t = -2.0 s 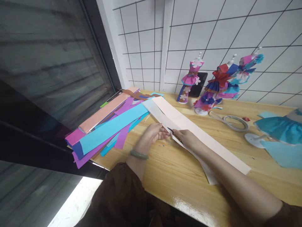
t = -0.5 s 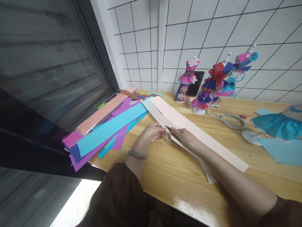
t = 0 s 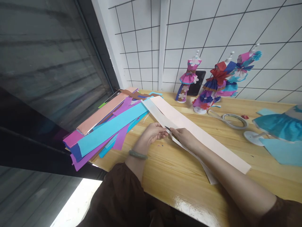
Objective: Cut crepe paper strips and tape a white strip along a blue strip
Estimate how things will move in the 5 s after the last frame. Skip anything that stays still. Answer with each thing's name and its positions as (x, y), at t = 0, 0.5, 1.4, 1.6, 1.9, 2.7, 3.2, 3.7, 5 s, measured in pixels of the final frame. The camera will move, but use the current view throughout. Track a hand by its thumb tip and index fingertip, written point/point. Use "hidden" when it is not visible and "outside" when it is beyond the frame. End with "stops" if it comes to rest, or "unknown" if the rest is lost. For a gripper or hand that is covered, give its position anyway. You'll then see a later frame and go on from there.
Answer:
small thread snips: (169, 129) (170, 131) (213, 136) (220, 139) (231, 142) (191, 140) (191, 141) (192, 141) (191, 146)
pale pink crepe paper sheet: (190, 130) (190, 130) (197, 138) (201, 141) (208, 143) (209, 139) stops
left hand: (168, 130)/(165, 129) (168, 130)/(165, 129) (172, 133)/(170, 131) (176, 137)/(174, 135) (184, 143)/(181, 142) (181, 139)/(180, 143) (171, 132)/(172, 135) (174, 135)/(173, 134) (178, 139)/(175, 136)
right hand: (170, 128)/(174, 140) (170, 129)/(174, 140) (210, 139)/(214, 137) (221, 144)/(221, 142) (229, 148)/(228, 145) (186, 148)/(187, 146) (188, 149)/(187, 147) (188, 149)/(188, 146) (190, 141)/(195, 155)

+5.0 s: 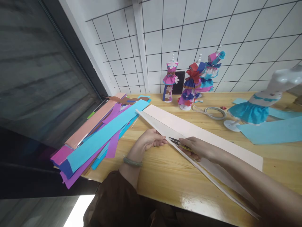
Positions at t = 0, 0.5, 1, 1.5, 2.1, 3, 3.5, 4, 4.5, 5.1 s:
small thread snips: (178, 143) (173, 140) (171, 138) (171, 137) (169, 136) (167, 135) (166, 134) stops
left hand: (167, 138)/(165, 135) (167, 138)/(166, 135) (167, 138)/(165, 134) (167, 138)/(165, 134) (167, 138)/(166, 133) (162, 133)/(161, 131) stops
right hand: (177, 138)/(183, 150) (172, 136)/(178, 148) (171, 135)/(177, 145) (172, 135)/(177, 145) (170, 134)/(175, 144) (169, 134)/(174, 144) (167, 133)/(173, 143) (167, 133)/(172, 142) stops

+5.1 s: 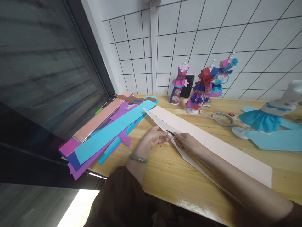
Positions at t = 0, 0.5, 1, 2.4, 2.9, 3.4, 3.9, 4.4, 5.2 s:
small thread snips: (172, 134) (171, 133) (171, 133) (168, 131) (167, 131) (166, 131) (165, 130) (164, 130) (162, 129)
left hand: (169, 134)/(167, 130) (170, 134)/(168, 130) (168, 133)/(167, 130) (165, 132)/(164, 129) (166, 132)/(165, 129) (158, 129)/(158, 130) stops
right hand: (173, 132)/(179, 142) (172, 131)/(175, 142) (172, 132)/(176, 143) (169, 130)/(170, 140) (168, 129)/(170, 140) (167, 130)/(169, 140) (166, 129)/(168, 139) (165, 129)/(168, 139) (163, 128)/(166, 138)

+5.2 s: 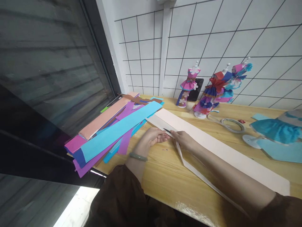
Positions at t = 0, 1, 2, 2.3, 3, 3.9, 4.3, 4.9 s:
small thread snips: (169, 131) (169, 131) (167, 131) (166, 130) (166, 130) (165, 129) (179, 137) (228, 145)
pale pink crepe paper sheet: (205, 141) (205, 140) (205, 141) (204, 140) (204, 140) (204, 140) (207, 140) (218, 153)
right hand: (170, 131)/(173, 141) (170, 130)/(173, 141) (168, 130)/(172, 140) (167, 129)/(170, 140) (167, 129)/(170, 140) (166, 128)/(170, 139) (180, 134)/(184, 145) (227, 149)/(229, 151)

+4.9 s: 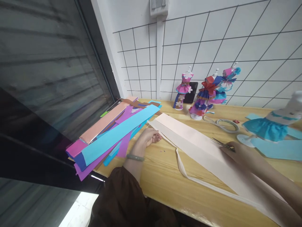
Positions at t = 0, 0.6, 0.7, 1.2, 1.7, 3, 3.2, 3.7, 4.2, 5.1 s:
small thread snips: (224, 145) (196, 139) (190, 138) (176, 137) hidden (167, 133) (167, 133) (167, 133) (165, 133) (163, 132)
pale pink crepe paper sheet: (213, 153) (217, 160) (216, 162) (215, 146) (213, 145) (211, 145) stops
left hand: (159, 132)/(159, 133) (165, 132)/(163, 134) (165, 132)/(163, 134) (167, 133)/(164, 133) (166, 134)/(164, 132) (167, 135)/(165, 131) (166, 135)/(165, 131) (162, 132)/(164, 134) stops

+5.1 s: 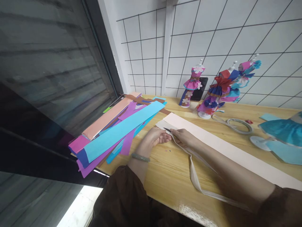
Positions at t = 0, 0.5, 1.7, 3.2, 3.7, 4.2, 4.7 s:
small thread snips: (169, 131) (169, 130) (166, 129) (166, 128) (163, 126) stops
left hand: (167, 133)/(170, 133) (167, 132)/(170, 132) (164, 130)/(166, 131) stops
right hand: (170, 130)/(175, 138) (170, 129)/(175, 138) (167, 127)/(172, 138) (167, 128)/(170, 138) (164, 125)/(167, 136) stops

